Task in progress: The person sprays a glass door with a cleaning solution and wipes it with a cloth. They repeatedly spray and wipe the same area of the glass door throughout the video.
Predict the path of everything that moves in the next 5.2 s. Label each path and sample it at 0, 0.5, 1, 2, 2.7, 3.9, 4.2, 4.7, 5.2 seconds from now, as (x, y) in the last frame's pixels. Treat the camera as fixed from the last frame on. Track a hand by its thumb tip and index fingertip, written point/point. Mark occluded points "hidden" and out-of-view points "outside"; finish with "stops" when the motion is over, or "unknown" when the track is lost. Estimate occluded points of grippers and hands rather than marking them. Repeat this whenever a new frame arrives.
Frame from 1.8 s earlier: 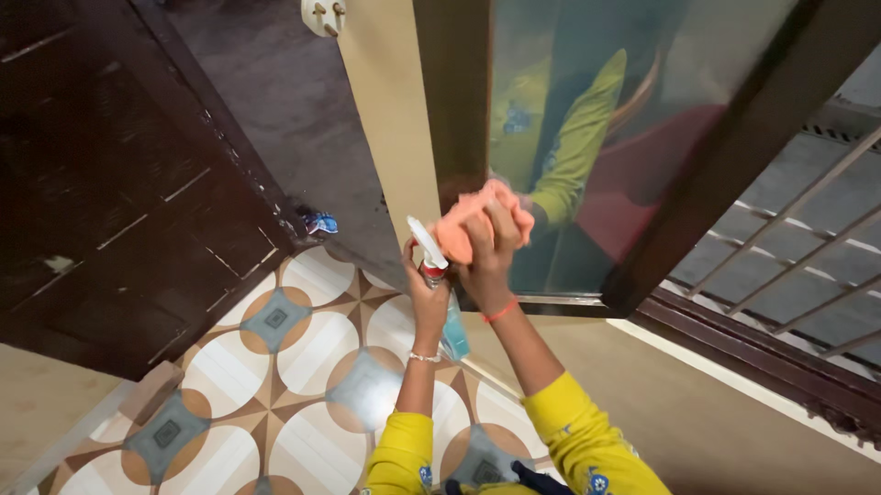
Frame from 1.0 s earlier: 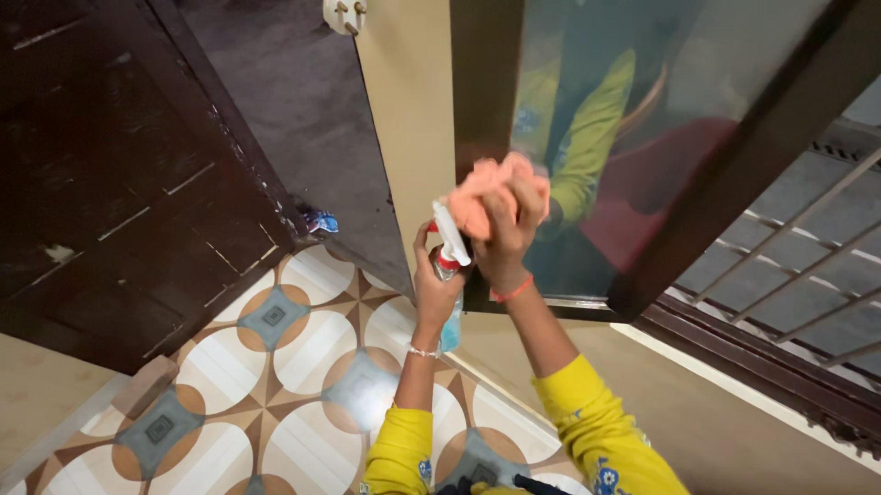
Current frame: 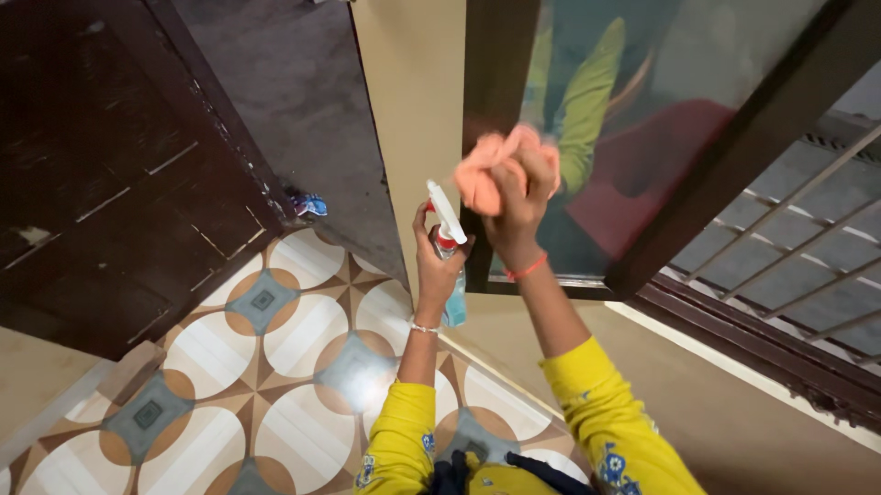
spray bottle with blue liquid: (449, 264) (451, 262) (452, 261) (452, 270) (454, 271) (445, 269) (443, 269) (448, 270) (484, 291)
orange cloth: (505, 168) (504, 213) (502, 199) (532, 255) (615, 157) (516, 254) (555, 206) (569, 240) (753, 145)
brown-framed glass window panel: (630, 127) (631, 120) (635, 117) (618, 131) (624, 130) (617, 127) (614, 133) (604, 132) (596, 118)
left hand: (472, 239)/(428, 201) (470, 242)/(429, 203) (467, 246)/(429, 203) (473, 242)/(429, 208) (475, 244)/(431, 210) (467, 246)/(424, 209) (467, 245)/(425, 208) (468, 244)/(426, 209) (503, 256)/(436, 246)
right hand: (481, 173)/(493, 165) (478, 223)/(495, 209) (479, 202)/(487, 193) (513, 257)/(522, 242) (566, 163)/(610, 145) (486, 261)/(501, 251) (528, 216)/(540, 211) (545, 242)/(553, 244) (719, 158)/(749, 148)

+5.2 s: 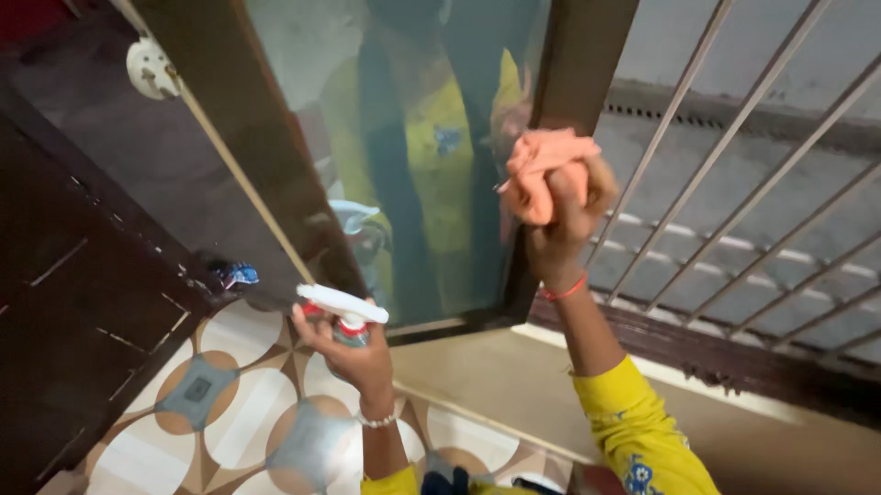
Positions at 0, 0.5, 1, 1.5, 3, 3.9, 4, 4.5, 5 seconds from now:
spray bottle with blue liquid: (357, 345) (434, 350) (384, 331) (355, 325) stops
orange cloth: (552, 172) (519, 283) (552, 190) (489, 267) (443, 273) (428, 288) (427, 294) (442, 144) (423, 256)
brown-framed glass window panel: (420, 165) (410, 167) (441, 169) (439, 163) (450, 170) (447, 162) (449, 164) (438, 158) (452, 157)
left hand: (374, 305)/(295, 310) (454, 321)/(389, 308) (400, 299)/(326, 290) (377, 300)/(309, 282) stops
right hand: (530, 187)/(548, 175) (501, 295)/(511, 288) (519, 200)/(544, 194) (471, 276)/(484, 267) (431, 282)/(437, 276) (417, 301)/(418, 291) (417, 312)/(417, 298) (412, 178)/(431, 153) (404, 278)/(415, 262)

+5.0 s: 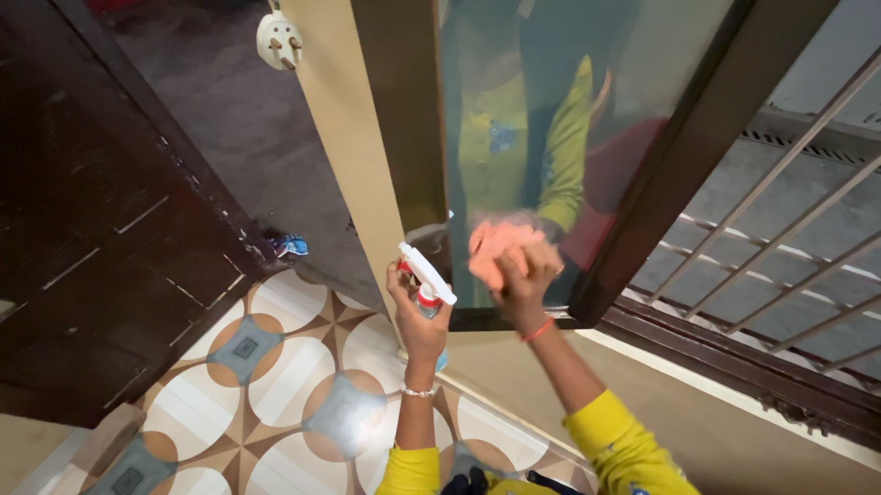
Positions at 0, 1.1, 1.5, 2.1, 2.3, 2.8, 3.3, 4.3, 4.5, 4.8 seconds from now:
orange cloth: (507, 249) (442, 201) (445, 261) (440, 167) (444, 224) (440, 175) (456, 278) (457, 270) (446, 235) (433, 181)
brown-framed glass window panel: (551, 151) (563, 148) (581, 153) (568, 160) (576, 169) (567, 173) (574, 168) (581, 155) (573, 154) (567, 155)
left hand: (451, 292)/(399, 260) (443, 297)/(408, 253) (436, 303)/(410, 254) (439, 299)/(411, 247) (438, 298)/(411, 245) (441, 293)/(406, 244) stops
right hand: (484, 268)/(499, 254) (427, 223)/(437, 207) (421, 273)/(441, 266) (414, 185)/(435, 170) (421, 233)/(440, 224) (415, 191)/(432, 176) (444, 285)/(451, 277) (440, 277)/(451, 271) (423, 251)/(444, 238) (411, 191)/(429, 181)

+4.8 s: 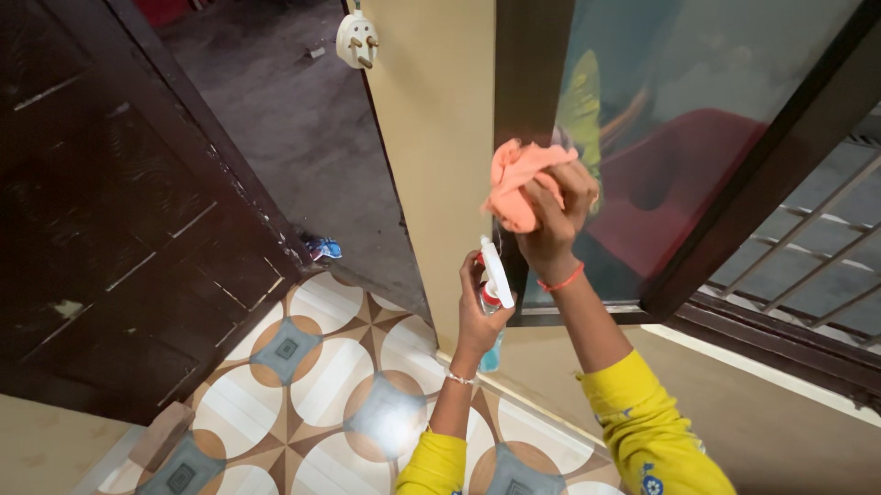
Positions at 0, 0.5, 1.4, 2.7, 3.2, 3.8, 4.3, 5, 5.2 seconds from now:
spray bottle with blue liquid: (491, 308) (490, 311) (493, 314) (493, 314) (491, 315) (493, 318) (495, 315) (496, 324) (520, 323)
orange cloth: (527, 182) (521, 271) (526, 276) (586, 165) (556, 279) (561, 269) (608, 190) (611, 243) (648, 212)
brown-framed glass window panel: (666, 151) (656, 163) (656, 155) (654, 163) (645, 162) (643, 163) (646, 162) (639, 159) (635, 151)
right hand: (501, 192)/(526, 181) (507, 281)/(517, 270) (509, 282)/(518, 277) (571, 180)/(587, 175) (540, 282)/(555, 271) (536, 278)/(559, 265) (578, 205)/(604, 192) (580, 254)/(609, 238) (614, 216)/(649, 206)

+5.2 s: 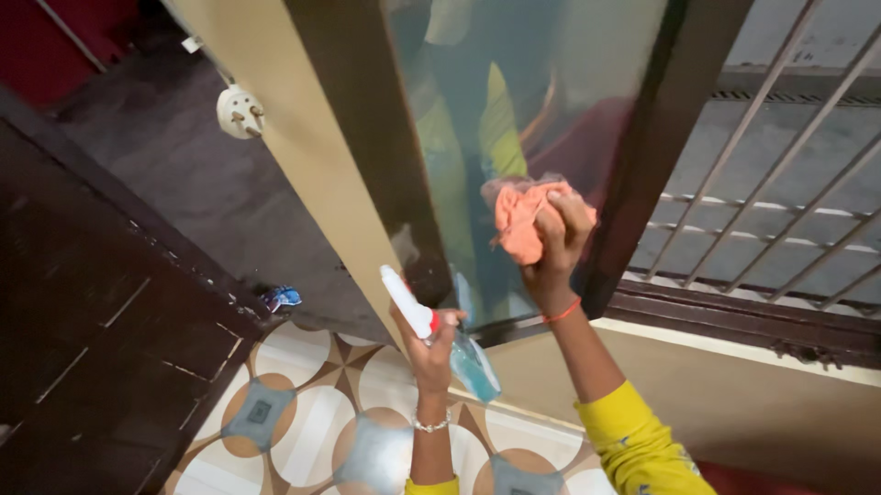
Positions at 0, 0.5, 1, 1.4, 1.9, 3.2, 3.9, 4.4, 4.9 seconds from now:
spray bottle with blue liquid: (452, 345) (458, 341) (460, 342) (461, 342) (456, 342) (468, 370) (463, 368) (463, 366) (468, 373)
orange cloth: (538, 217) (527, 293) (555, 218) (551, 280) (557, 246) (545, 321) (557, 320) (492, 338) (564, 324)
brown-framed glass window panel: (516, 162) (487, 154) (496, 164) (494, 170) (505, 182) stops
left hand: (450, 314)/(404, 282) (441, 307)/(403, 283) (443, 306)/(404, 288) (445, 308)/(407, 288) (445, 308)/(411, 288) (457, 334)/(420, 316) stops
right hand: (511, 226)/(537, 212) (521, 305)/(526, 292) (550, 229)/(560, 212) (545, 291)/(556, 276) (548, 257)/(562, 241) (539, 336)/(537, 313) (556, 331)/(554, 312) (493, 350)/(482, 328) (564, 335)/(561, 314)

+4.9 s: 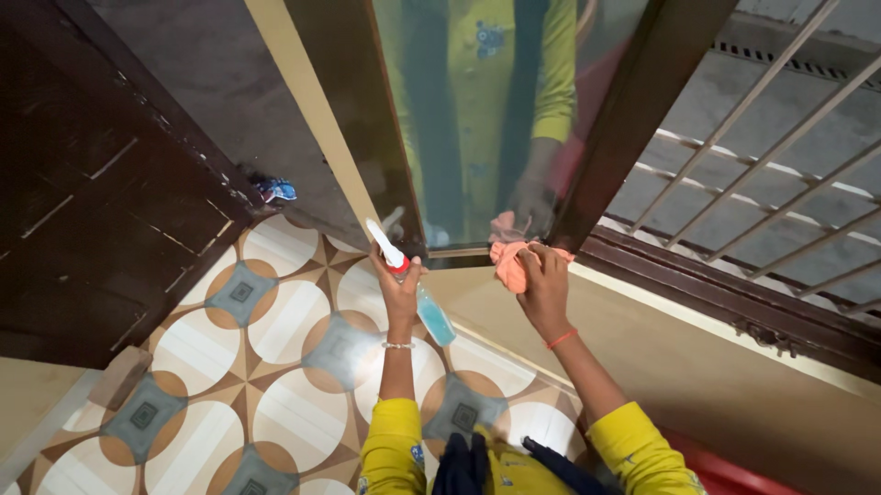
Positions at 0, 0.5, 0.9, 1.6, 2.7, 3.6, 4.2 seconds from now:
orange cloth: (522, 264) (449, 270) (516, 263) (443, 269) (477, 269) (468, 267) (444, 272)
right hand: (521, 275)/(520, 253) (451, 280)/(444, 258) (508, 277)/(512, 256) (445, 281)/(437, 257) (478, 285)/(473, 263) (472, 282)/(464, 259) (449, 285)/(440, 260)

